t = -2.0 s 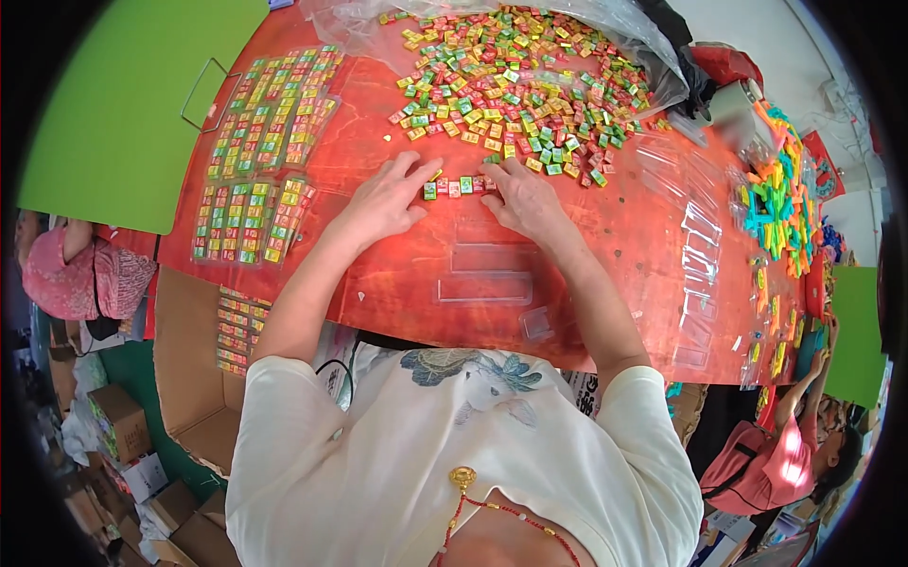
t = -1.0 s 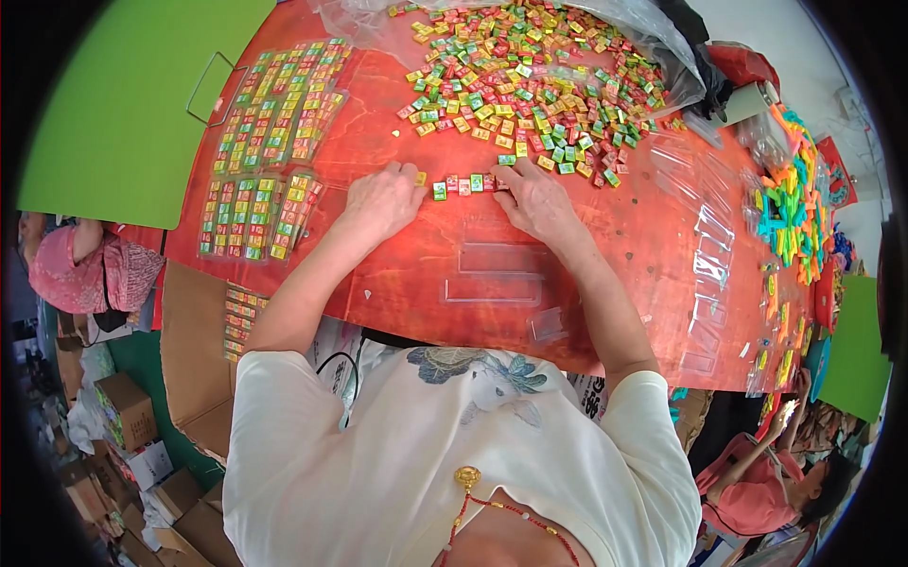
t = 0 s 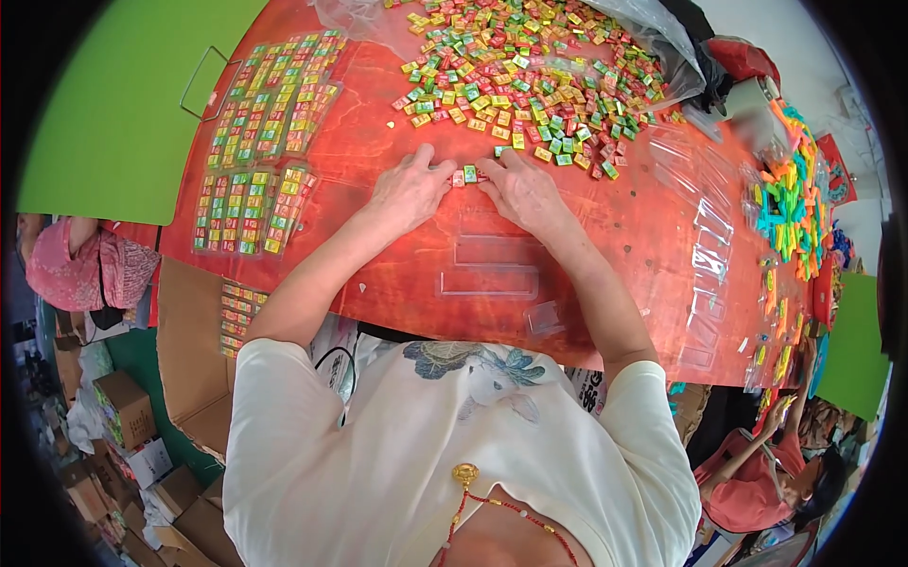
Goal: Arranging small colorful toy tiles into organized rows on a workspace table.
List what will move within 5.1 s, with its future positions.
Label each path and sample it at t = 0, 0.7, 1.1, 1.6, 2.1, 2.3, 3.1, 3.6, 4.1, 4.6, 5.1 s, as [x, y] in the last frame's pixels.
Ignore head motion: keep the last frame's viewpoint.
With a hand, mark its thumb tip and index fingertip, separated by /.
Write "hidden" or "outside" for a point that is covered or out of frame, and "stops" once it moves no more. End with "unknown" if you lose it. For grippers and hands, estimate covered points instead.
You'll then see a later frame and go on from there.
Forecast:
row of colorful toy tiles: [463, 176] [504, 224] [505, 225] [493, 226] [491, 227] [497, 227] hidden hidden [298, 206] stops
clear plastic tray: [492, 220] [492, 220] [507, 227] [494, 226] [492, 228] [498, 227] [460, 198] [307, 187] [299, 207] stops
clear plastic tray: [497, 251] [497, 251] [497, 251] [497, 251] [497, 251] [497, 251] [497, 251] [497, 251] [497, 251] [501, 225] [474, 210]
left hand: [444, 189]/[449, 167] [491, 232]/[502, 206] [471, 236]/[478, 195] [467, 246]/[478, 208] [470, 248]/[476, 198] [471, 250]/[479, 202] [474, 221]/[490, 190] [331, 189]/[327, 162] [384, 226]/[387, 188] [461, 230]/[476, 201] [464, 167]/[483, 138]
right hand: [483, 187]/[481, 164] [533, 236]/[533, 211] [544, 233]/[544, 215] [532, 236]/[524, 214] [501, 247]/[486, 227] [512, 244]/[499, 226] [511, 212]/[501, 197] [505, 213]/[499, 198] [545, 224]/[543, 207] [519, 235]/[518, 220] [508, 159]/[504, 144]

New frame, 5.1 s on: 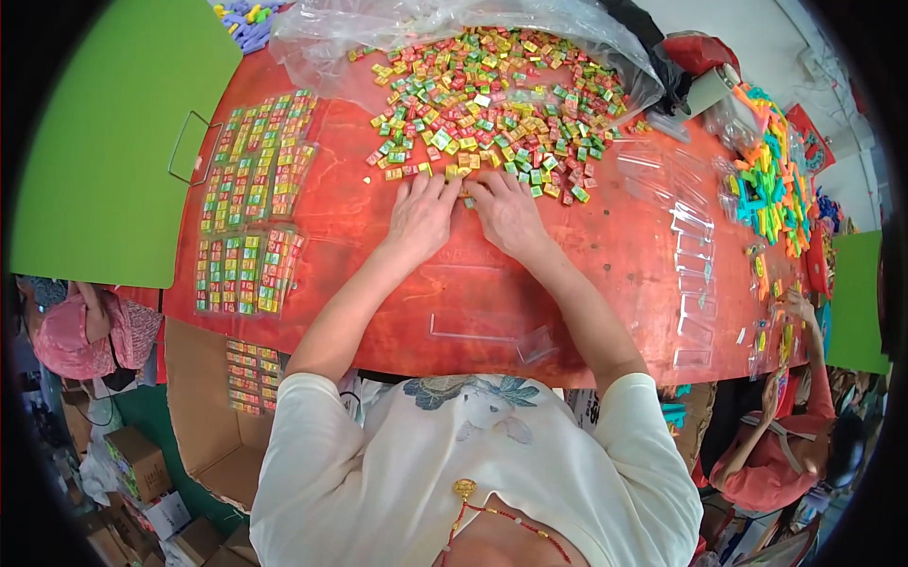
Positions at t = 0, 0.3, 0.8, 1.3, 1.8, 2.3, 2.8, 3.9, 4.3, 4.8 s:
left hand: [442, 211]/[456, 181] [406, 213]/[416, 178] [411, 218]/[416, 194] [414, 247]/[400, 231] [414, 248]/[400, 234] [410, 259]/[402, 243] [418, 257]/[406, 245] [424, 236]/[410, 219] [413, 226]/[395, 199] [416, 222]/[401, 202]
right hand: [482, 199]/[476, 185] [493, 219]/[485, 202] [459, 224]/[466, 210] [493, 236]/[495, 218] [470, 235]/[472, 224] [436, 240]/[443, 230] [432, 239]/[440, 231] [428, 184]/[430, 172] [422, 211]/[424, 196] [433, 209]/[424, 194]

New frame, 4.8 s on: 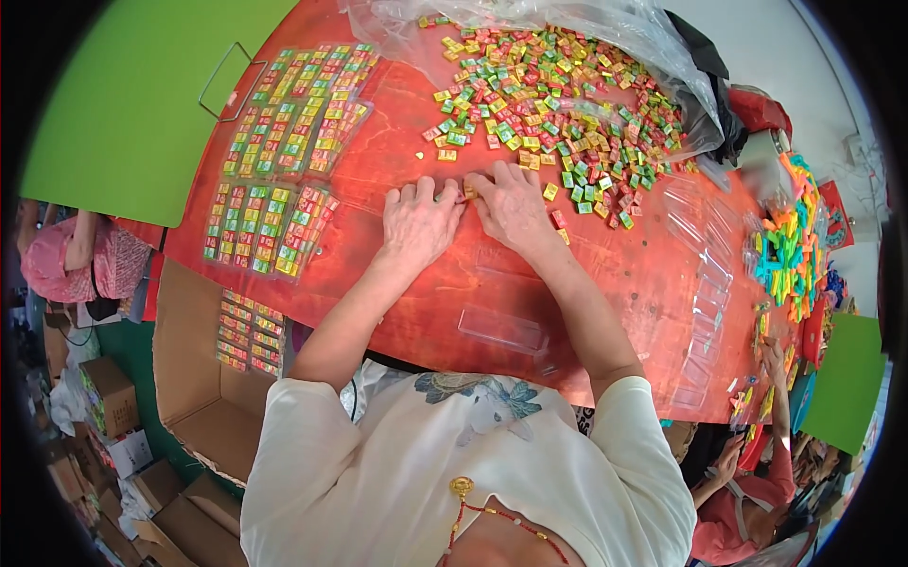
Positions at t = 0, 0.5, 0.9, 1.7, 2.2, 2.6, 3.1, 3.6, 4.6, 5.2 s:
row of colorful toy tiles: hidden hidden hidden [465, 190] [467, 191] [456, 197] [455, 201] [526, 261] [532, 259] [528, 253]
clear plastic tray: [505, 259] [505, 259] [505, 259] [505, 259] [505, 259] [505, 259] [505, 259] [505, 259] [538, 264] [533, 256]
left hand: [459, 209]/[448, 184] [468, 203]/[459, 178] [465, 202]/[457, 178] [468, 205]/[457, 171] [466, 206]/[460, 173] [432, 235]/[420, 188] [433, 215]/[431, 196] [501, 268]/[512, 249] [490, 260]/[504, 229] [497, 243]/[510, 217]
right hand: [479, 199]/[473, 182] [474, 154]/[469, 142] [486, 176]/[489, 173] [486, 189]/[494, 182] [507, 189]/[509, 173] [489, 192]/[481, 163] [475, 206]/[472, 188] [547, 276]/[551, 257] [554, 289]/[563, 265] [526, 271]/[521, 249]

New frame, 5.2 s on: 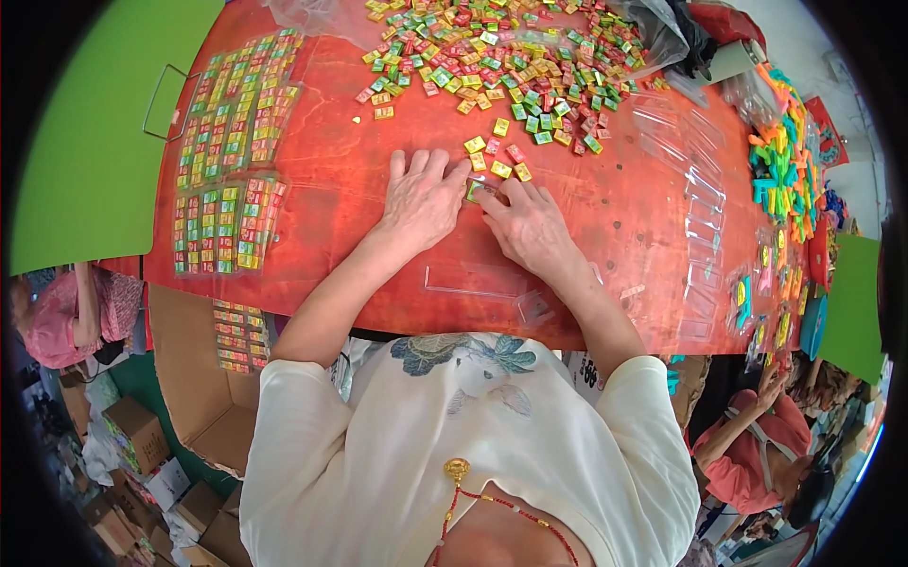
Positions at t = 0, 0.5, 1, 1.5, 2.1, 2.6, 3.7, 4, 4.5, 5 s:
row of colorful toy tiles: [485, 196] [502, 202] [467, 206] [334, 135] [315, 125] stops
clear plastic tray: [485, 197] [501, 204] [471, 207] [336, 136] [315, 125] stops
left hand: [456, 193]/[466, 163] [473, 218]/[470, 158] [461, 215]/[474, 182] [355, 152]/[338, 123] [448, 128]/[460, 91] [455, 165]/[472, 141] [467, 196]/[472, 168] [472, 202]/[472, 169] [473, 196]/[472, 171] [472, 194]/[465, 170]
right hand: [492, 216]/[482, 194] [558, 210]/[559, 186] [519, 213]/[515, 186] [515, 218]/[511, 194] [516, 144]/[523, 123] [511, 181]/[513, 155] [499, 202]/[505, 180] [508, 186]/[512, 165] [513, 183]/[513, 163] [522, 158]/[516, 137]

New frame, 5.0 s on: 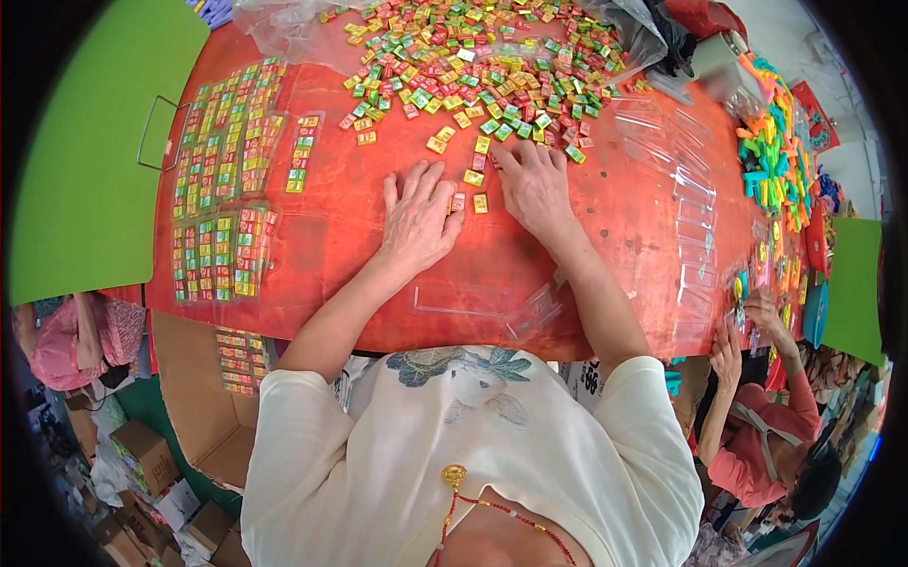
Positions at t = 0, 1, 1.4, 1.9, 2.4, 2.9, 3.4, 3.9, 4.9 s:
left hand: [457, 211]/[449, 189] [458, 217]/[454, 188] [454, 214]/[448, 189] [456, 215]/[448, 188] [456, 215]/[448, 188] [420, 234]/[411, 180] [424, 227]/[414, 207] [428, 229]/[421, 189] [406, 226]/[402, 187]
right hand: [505, 172]/[498, 152] [488, 203]/[485, 189] [475, 207]/[472, 191] [504, 191]/[501, 173] [494, 171]/[485, 154] [498, 189]/[487, 162] [485, 209]/[477, 173] [500, 204]/[484, 168] [499, 208]/[485, 177]

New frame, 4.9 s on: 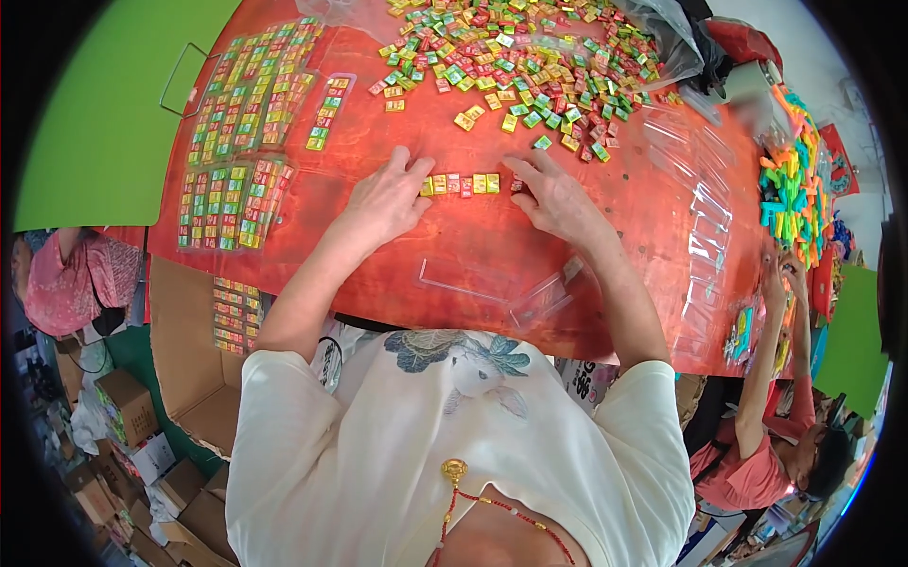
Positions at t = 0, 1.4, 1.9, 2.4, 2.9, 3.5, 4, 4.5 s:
row of red and yellow toy tiles: [465, 184] [477, 244] [471, 279] [468, 243] [458, 234] [351, 191] [340, 117] [333, 106]
clear plastic tray: [465, 278] [465, 278] [470, 282] [467, 245] [455, 235] [348, 193] [337, 118] [333, 106]
left hand: [423, 200]/[425, 160] [462, 255]/[470, 231] [448, 290]/[460, 244] [462, 262]/[468, 203] [452, 264]/[457, 202] [363, 213]/[348, 179] [354, 135]/[337, 103] [343, 120]/[340, 83]
right hand: [519, 195]/[509, 162] [510, 256]/[506, 233] [507, 307]/[510, 263] [508, 277]/[512, 230] [490, 268]/[479, 236] [518, 245]/[512, 217] [518, 247]/[513, 219] [525, 249]/[524, 222]

